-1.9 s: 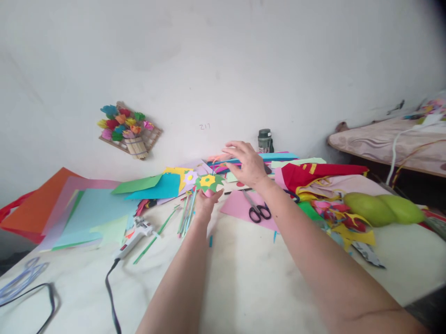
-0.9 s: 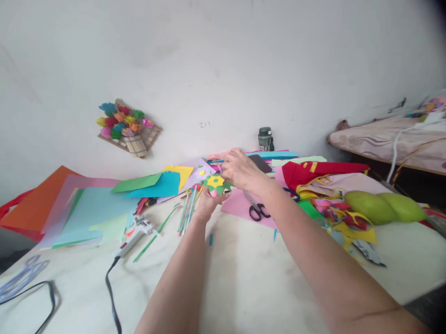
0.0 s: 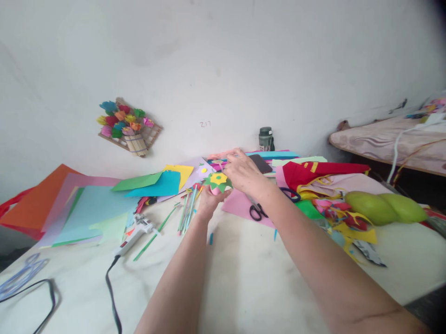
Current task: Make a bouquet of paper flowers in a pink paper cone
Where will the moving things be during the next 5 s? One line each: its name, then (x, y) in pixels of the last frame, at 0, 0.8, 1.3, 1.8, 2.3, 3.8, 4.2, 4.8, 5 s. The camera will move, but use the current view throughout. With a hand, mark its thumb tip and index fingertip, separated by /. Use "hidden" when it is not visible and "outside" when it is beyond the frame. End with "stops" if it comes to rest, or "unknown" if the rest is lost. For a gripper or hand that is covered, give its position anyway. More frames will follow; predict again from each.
pink paper cone bouquet with green leaf collar: (217, 186) (207, 184) (211, 184) (215, 184) (218, 193) hidden (206, 180) (211, 176) (212, 174)
left hand: (230, 191)/(224, 191) (221, 185)/(214, 180) unknown
right hand: (226, 174)/(225, 177) (231, 169)/(217, 159) (231, 157)/(229, 168) (235, 165)/(234, 170) (227, 177)/(229, 177) (210, 209)/(207, 209) (208, 201)/(206, 202) (220, 200)/(216, 195) (223, 199)/(219, 195)

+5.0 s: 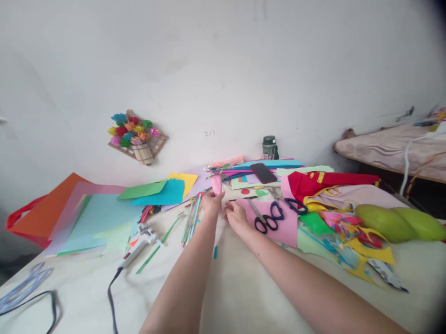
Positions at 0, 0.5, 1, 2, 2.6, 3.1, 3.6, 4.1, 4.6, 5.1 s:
black-handled scissors: (262, 219) (262, 219) (262, 219) (262, 219) (262, 219) (262, 219) (261, 217) (260, 215) (240, 208) (230, 230)
yellow paper flower on a pale green stem: hidden hidden hidden hidden (199, 230) (199, 230) (200, 229) (191, 220) (184, 209) (190, 210)
left hand: (223, 192)/(220, 197) (220, 188)/(214, 190) (221, 188)/(214, 188) (223, 188)/(214, 188) (192, 194)/(188, 196) (196, 218)/(194, 216) (198, 233)/(203, 226) (201, 214)/(196, 214) (188, 209)/(188, 209) (192, 209)/(193, 210)
right hand: (228, 210)/(223, 204) (226, 209)/(223, 204) (226, 210)/(222, 205) (229, 210)/(225, 202) (224, 213)/(219, 208) (212, 225)/(207, 221) unknown

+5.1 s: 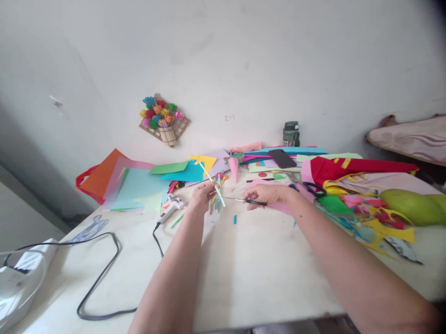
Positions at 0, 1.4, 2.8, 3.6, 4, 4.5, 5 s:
black-handled scissors: (249, 201) (245, 205) (242, 204) (253, 196) (267, 186) (275, 186) (275, 186)
yellow paper flower on a pale green stem: (213, 184) (217, 184) (216, 183) (203, 179) (216, 176) (222, 176) (220, 178)
left hand: (216, 181)/(215, 183) (222, 184)/(220, 186) (221, 184)/(219, 187) (209, 179)/(207, 183) (223, 179)/(220, 177) (233, 177)/(228, 178) (232, 178)/(228, 180)
right hand: (247, 211)/(244, 207) (240, 218)/(242, 210) (234, 217)/(237, 210) (241, 206)/(246, 204) (262, 193)/(265, 190) (292, 183)/(295, 177) (286, 193)/(297, 183)

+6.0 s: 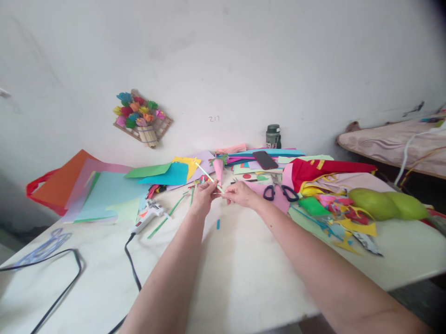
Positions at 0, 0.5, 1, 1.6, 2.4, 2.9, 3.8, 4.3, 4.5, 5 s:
right hand: (222, 196)/(227, 203) (219, 196)/(221, 194) (217, 188)/(225, 198) (218, 189)/(224, 196) (217, 188)/(221, 194) (220, 188)/(219, 195) (220, 187)/(217, 193) (220, 192)/(219, 200) (219, 190)/(219, 196) (217, 189)/(220, 197)

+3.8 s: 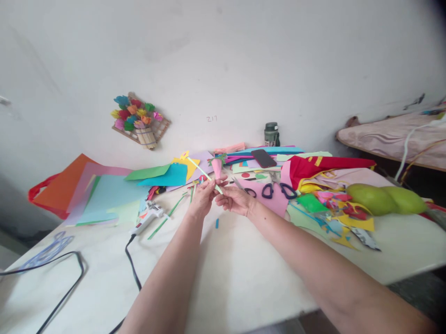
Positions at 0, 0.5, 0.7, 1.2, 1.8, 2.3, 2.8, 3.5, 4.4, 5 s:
yellow paper flower on a pale green stem: (205, 174) (209, 175) (205, 174) (203, 175) (203, 173) (230, 178) (232, 181) (235, 183) (234, 183) (231, 185)
left hand: (216, 180)/(221, 184) (219, 183)/(224, 187) (218, 182)/(222, 184) (217, 181)/(221, 187) (214, 180)/(213, 184) (228, 191)/(226, 197) (230, 189)/(232, 188) (234, 193)/(232, 197) (234, 191)/(233, 198) (231, 188)/(229, 196)
right hand: (218, 187)/(215, 193) (218, 192)/(217, 199) (217, 190)/(217, 196) (215, 189)/(218, 196) (216, 188)/(219, 195) (239, 168)/(239, 173) (236, 170)/(238, 175) (237, 171)/(242, 175) (235, 170)/(240, 176) (230, 176)/(232, 182)

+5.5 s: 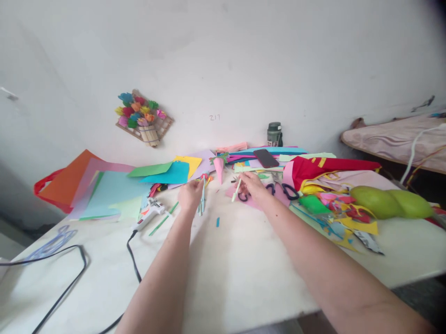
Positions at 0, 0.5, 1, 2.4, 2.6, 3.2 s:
yellow paper flower on a pale green stem: (237, 188) (231, 198) (230, 198) hidden hidden hidden
red paper flower on a light blue stem: (203, 194) (203, 194) (198, 188) (230, 185) (228, 187) (231, 190)
left hand: (204, 182)/(203, 188) (202, 198)/(198, 199) (193, 194)/(192, 195) (231, 192)/(229, 194) (232, 194)/(229, 196) (212, 187)/(206, 196)
right hand: (237, 174)/(238, 179) (228, 189)/(226, 187) (229, 189)/(227, 187) (228, 177)/(232, 186) (227, 178)/(231, 187) (228, 180)/(228, 186)

